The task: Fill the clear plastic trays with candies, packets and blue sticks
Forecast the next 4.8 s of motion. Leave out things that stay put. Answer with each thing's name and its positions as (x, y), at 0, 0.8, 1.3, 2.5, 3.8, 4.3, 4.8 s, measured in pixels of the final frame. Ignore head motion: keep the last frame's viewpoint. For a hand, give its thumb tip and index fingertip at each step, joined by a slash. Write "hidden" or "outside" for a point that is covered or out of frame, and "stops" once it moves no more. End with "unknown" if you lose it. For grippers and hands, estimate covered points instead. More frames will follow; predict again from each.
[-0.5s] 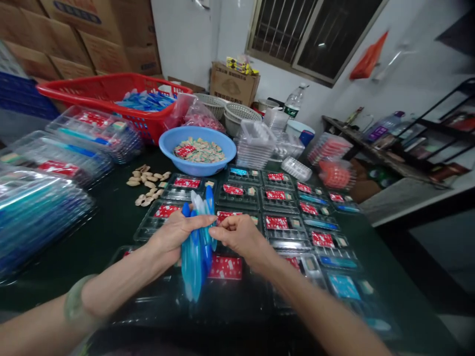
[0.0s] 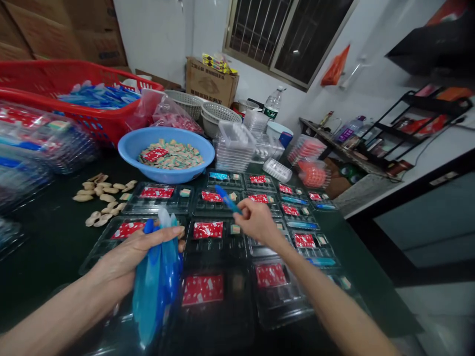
bunch of blue sticks: (157, 277) (145, 277) (146, 260) hidden (149, 286) (149, 295) (154, 303)
blue stick: (228, 199) (257, 190) (262, 190) stops
blue stick: hidden hidden hidden (253, 244) (264, 214) stops
blue stick: hidden hidden hidden hidden hidden (185, 265) (270, 242)
left hand: (185, 232)/(183, 231) (173, 227)/(176, 224) (153, 212)/(159, 211) unknown
right hand: (237, 215)/(238, 214) (271, 188)/(269, 186) (156, 273)/(144, 303) (261, 265)/(260, 266) (174, 253)/(182, 274) (186, 290)/(190, 283) (288, 252)/(283, 245)

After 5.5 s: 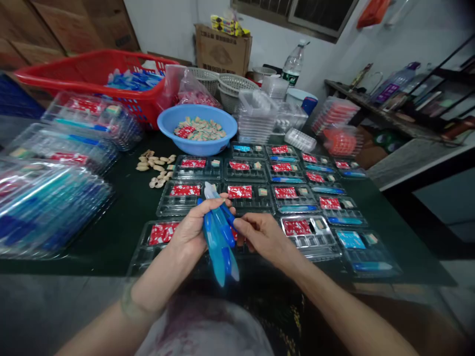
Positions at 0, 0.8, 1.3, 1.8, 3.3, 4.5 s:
bunch of blue sticks: (220, 235) (212, 247) (217, 259) (224, 256) (157, 242) (179, 233)
blue stick: hidden (335, 249) (319, 247) (310, 257) stops
left hand: (227, 203)/(229, 195) (224, 215)/(230, 202) (233, 223)/(239, 211) (235, 220)/(234, 215) (165, 199)/(164, 197) (175, 201)/(174, 197)
right hand: (239, 221)/(240, 238) (361, 266)/(349, 258) (342, 253)/(333, 245) (328, 245)/(321, 243) (258, 156)/(260, 155) (180, 220)/(190, 231)

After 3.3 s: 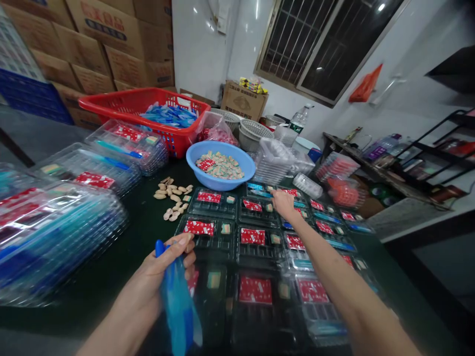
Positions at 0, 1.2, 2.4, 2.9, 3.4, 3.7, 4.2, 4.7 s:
bunch of blue sticks: (178, 300) (200, 287) (206, 286) (188, 289) (191, 285) (194, 284) (210, 292) hidden
blue stick: hidden (215, 273) (262, 222) stops
blue stick: hidden hidden hidden (248, 263) (265, 259) (265, 265) stops
left hand: (193, 243)/(191, 239) (201, 245)/(200, 239) (207, 242)/(208, 240) (195, 247)/(193, 232) (195, 246)/(195, 234) (198, 244)/(198, 232) (212, 247)/(210, 240) (195, 250)/(197, 246)
right hand: (273, 198)/(274, 196) (207, 273)/(214, 286) (227, 263)/(221, 280) (256, 276)/(253, 285) (275, 264)/(272, 259) (285, 237)/(281, 224) (256, 251)/(248, 257) (247, 348)/(239, 349)

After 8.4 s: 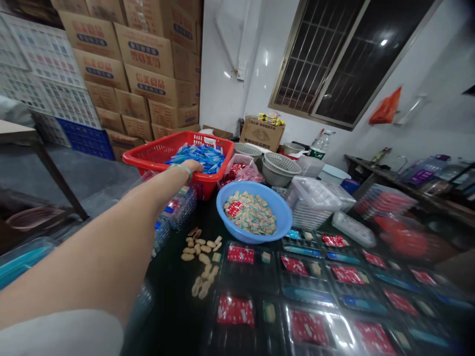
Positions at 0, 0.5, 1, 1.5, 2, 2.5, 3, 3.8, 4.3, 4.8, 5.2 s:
small bunch of blue sticks: hidden hidden (185, 127) hidden outside outside outside outside outside outside outside
blue stick: hidden hidden hidden outside outside (257, 278) (252, 283) stops

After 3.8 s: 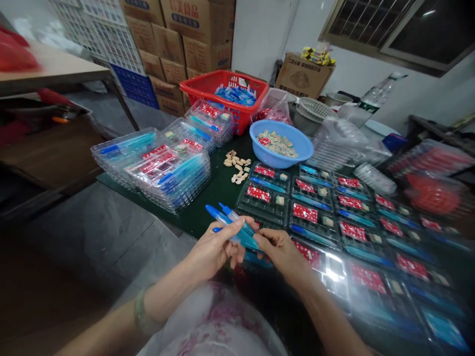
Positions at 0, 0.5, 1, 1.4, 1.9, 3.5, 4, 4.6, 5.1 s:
small bunch of blue sticks: (235, 227) (235, 226) (236, 230) (214, 221) (231, 223) hidden (174, 96) hidden hidden
blue stick: hidden (233, 225) (258, 209) (267, 213) (263, 211) stops
blue stick: hidden hidden hidden hidden (232, 220) (335, 81) hidden hidden hidden
left hand: (244, 220)/(253, 225) (247, 221)/(248, 220) (245, 227)/(245, 230) (218, 213)/(222, 218) (236, 213)/(237, 222) unknown
right hand: (255, 235)/(252, 249) (250, 242)/(247, 234) (278, 233)/(274, 228) (285, 219)/(282, 217) (258, 246)/(251, 239) (343, 84)/(331, 99) unknown

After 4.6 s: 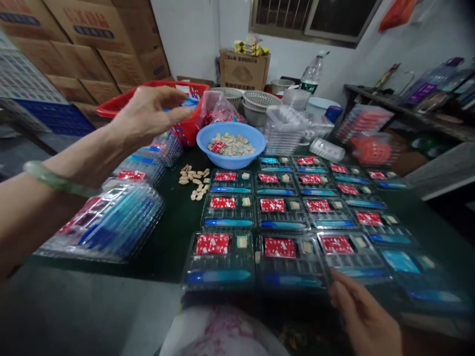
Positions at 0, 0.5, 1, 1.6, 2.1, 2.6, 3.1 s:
blue stick: (219, 277) (219, 277) (229, 279) (248, 278) (291, 279) (281, 280) (310, 276)
clear tray with red packet: (220, 259) (227, 258) (233, 263) (252, 261) (293, 264) (284, 264) (314, 259)
clear tray with red packet: (290, 261) (290, 261) (290, 261) (292, 263) (298, 274) (285, 270) (315, 267)
clear tray with red packet: (350, 256) (350, 256) (350, 256) (350, 256) (350, 256) (346, 251) (327, 268)
left hand: (177, 98)/(176, 97) (222, 296)/(228, 246) (227, 295)/(233, 245) (248, 288)/(258, 240) (294, 307)/(293, 243) (274, 293)/(295, 246) (306, 294)/(323, 239)
right hand: (336, 288)/(334, 274) (329, 296)/(327, 281) (335, 299)/(334, 285) (318, 300)/(310, 287) (339, 314)/(333, 294) (356, 280)/(354, 265) (361, 314)/(358, 291)

